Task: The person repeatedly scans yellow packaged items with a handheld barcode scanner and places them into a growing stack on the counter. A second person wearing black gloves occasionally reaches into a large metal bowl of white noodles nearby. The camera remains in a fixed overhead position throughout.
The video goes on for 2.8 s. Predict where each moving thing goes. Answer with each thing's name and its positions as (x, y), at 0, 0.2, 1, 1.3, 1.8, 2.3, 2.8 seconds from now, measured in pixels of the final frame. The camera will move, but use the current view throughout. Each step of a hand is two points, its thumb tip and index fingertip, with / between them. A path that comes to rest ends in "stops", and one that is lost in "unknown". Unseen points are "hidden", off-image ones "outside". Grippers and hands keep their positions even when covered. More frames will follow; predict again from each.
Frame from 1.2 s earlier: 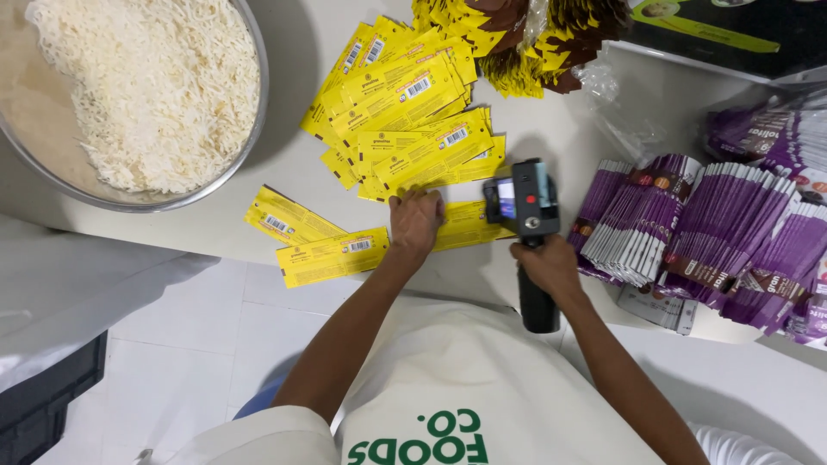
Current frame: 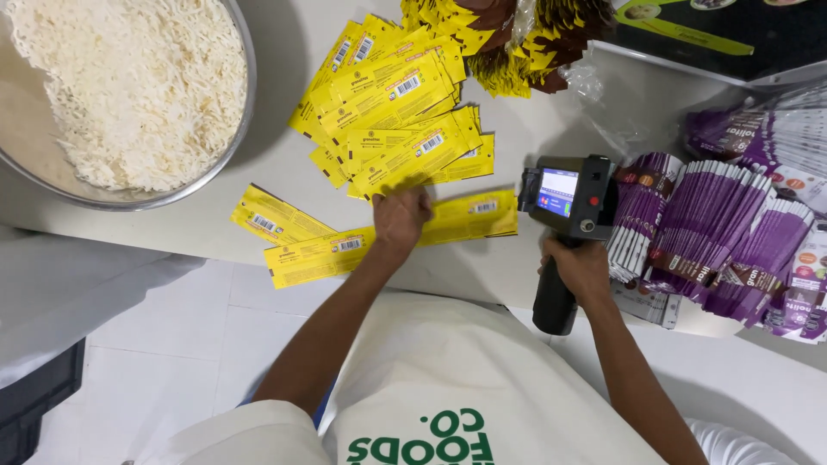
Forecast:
black handheld scanner with screen: (569, 217) (537, 218) (532, 219) (505, 219) (560, 214) stops
flat yellow packet with barcode: (461, 214) (417, 156) stops
flat yellow packet with barcode: hidden (460, 220) (460, 220) (460, 220) (457, 215) (458, 215) (450, 197)
left hand: (425, 211)/(423, 210) (409, 190)/(404, 180) (419, 192)/(415, 181) (438, 216)/(434, 204) (429, 207)/(428, 206) (431, 211)/(429, 211) (415, 197)/(414, 194)
right hand: (537, 249)/(546, 251) (509, 248)/(519, 250) (506, 249)/(513, 253) (488, 247)/(497, 253) (534, 248)/(526, 237) (530, 248)/(524, 236) (528, 249)/(531, 243)

